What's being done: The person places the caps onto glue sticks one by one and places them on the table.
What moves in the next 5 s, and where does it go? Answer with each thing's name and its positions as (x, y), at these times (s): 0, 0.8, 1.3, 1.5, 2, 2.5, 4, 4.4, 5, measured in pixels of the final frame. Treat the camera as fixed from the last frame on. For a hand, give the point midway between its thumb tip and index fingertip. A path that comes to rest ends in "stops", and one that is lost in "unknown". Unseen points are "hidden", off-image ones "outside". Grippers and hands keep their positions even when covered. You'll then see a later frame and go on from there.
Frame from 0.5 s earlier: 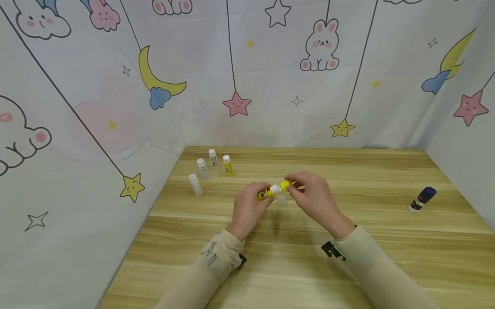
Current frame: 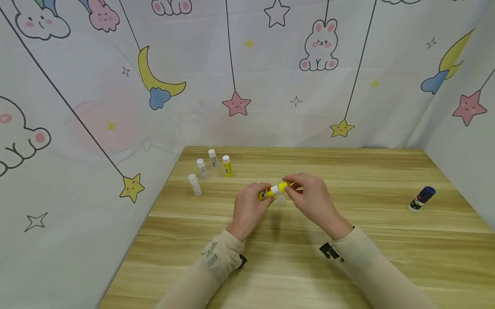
large yellow glue stick: (268, 193) (269, 193) (269, 194) (269, 194) (269, 194) (269, 194) (275, 191) (275, 190) (286, 199)
yellow glue stick cap: (282, 186) (282, 187) (282, 187) (281, 187) (280, 188) (279, 189) (281, 185) (284, 184) (295, 190)
left hand: (269, 192) (269, 193) (270, 192) (270, 193) (270, 193) (270, 193) (274, 191) (276, 190) (280, 186)

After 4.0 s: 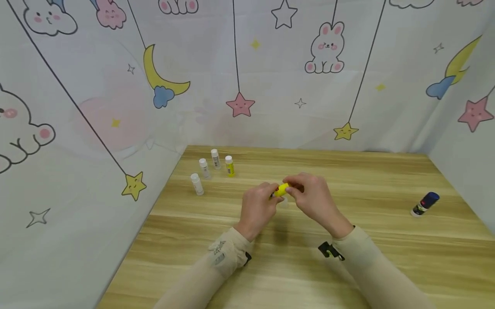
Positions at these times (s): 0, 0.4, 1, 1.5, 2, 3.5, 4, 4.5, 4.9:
large yellow glue stick: (278, 192) (278, 192) (288, 200) (301, 205) (314, 207) (362, 211) (374, 210) (384, 210) (390, 208)
yellow glue stick cap: (284, 187) (287, 186) (298, 192) (312, 196) (325, 198) (373, 201) (385, 201) (394, 201) (400, 198)
left hand: (277, 193) (279, 191) (283, 188) (274, 179) (266, 172) (240, 158) (235, 157) (233, 156) (231, 156)
right hand: (280, 186) (280, 186) (289, 192) (303, 196) (315, 198) (359, 200) (371, 200) (380, 199) (386, 198)

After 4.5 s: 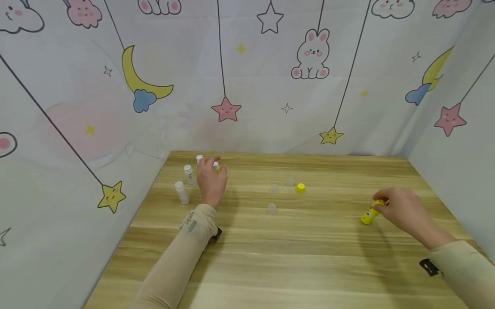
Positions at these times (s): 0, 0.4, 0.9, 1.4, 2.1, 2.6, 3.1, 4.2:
large yellow glue stick: (370, 215) (376, 212) (382, 211) (386, 211) (387, 210) (388, 210) (388, 216) (388, 216)
yellow glue stick cap: (379, 204) (385, 202) (391, 201) (394, 201) (395, 200) (396, 198) hidden (397, 208)
right hand: (366, 203) (371, 202) (376, 201) (381, 200) (383, 199) (384, 197) (380, 191) (339, 186)

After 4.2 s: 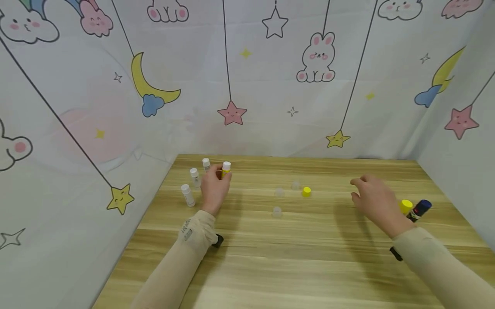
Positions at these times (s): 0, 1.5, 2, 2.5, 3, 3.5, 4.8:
slim yellow glue stick: (226, 171) (223, 176) (223, 178) (227, 181) (231, 182) (238, 183) (245, 190)
yellow glue stick cap: (306, 191) (304, 195) (304, 197) (305, 198) (305, 202) (304, 199) (295, 200)
left hand: (225, 169) (224, 175) (224, 177) (227, 179) (232, 181) (237, 181) (245, 189)
right hand: (346, 190) (301, 194) (295, 197) (297, 198) (298, 200) (295, 198) (287, 200)

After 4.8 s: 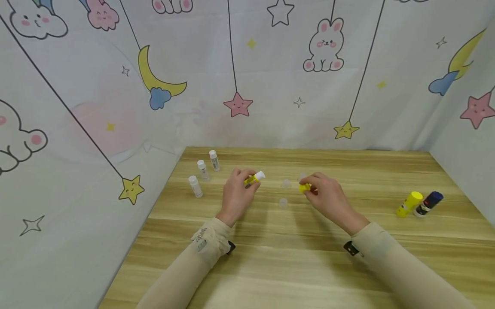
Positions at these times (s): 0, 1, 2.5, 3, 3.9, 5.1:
slim yellow glue stick: (254, 179) (261, 182) (269, 188) (272, 190) (273, 192) (276, 195)
yellow glue stick cap: (305, 187) (298, 189) (293, 191) (291, 190) stops
left hand: (254, 178) (260, 182) (268, 189) (270, 191) (274, 193) (276, 196)
right hand: (297, 188) (291, 189) (286, 191) stops

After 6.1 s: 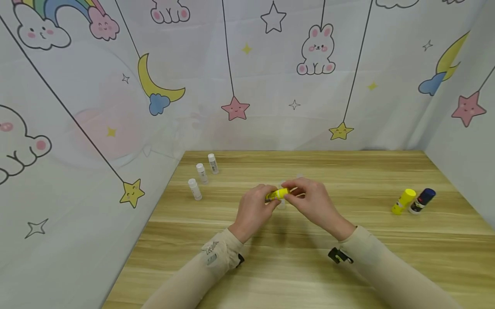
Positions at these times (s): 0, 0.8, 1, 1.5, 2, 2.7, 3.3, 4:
slim yellow glue stick: (274, 196) (273, 195) (273, 197) (278, 201) (282, 210) (301, 216) (314, 217) (327, 218)
yellow glue stick cap: (283, 192) (278, 191) (280, 191) (286, 196) (293, 202) (311, 207) (323, 208) (338, 209)
left hand: (275, 196) (273, 196) (274, 196) (272, 196) (269, 192) (256, 186) (246, 180) (222, 173)
right hand: (278, 191) (273, 190) (274, 190) (277, 195) (283, 200) (301, 206) (313, 207) (328, 207)

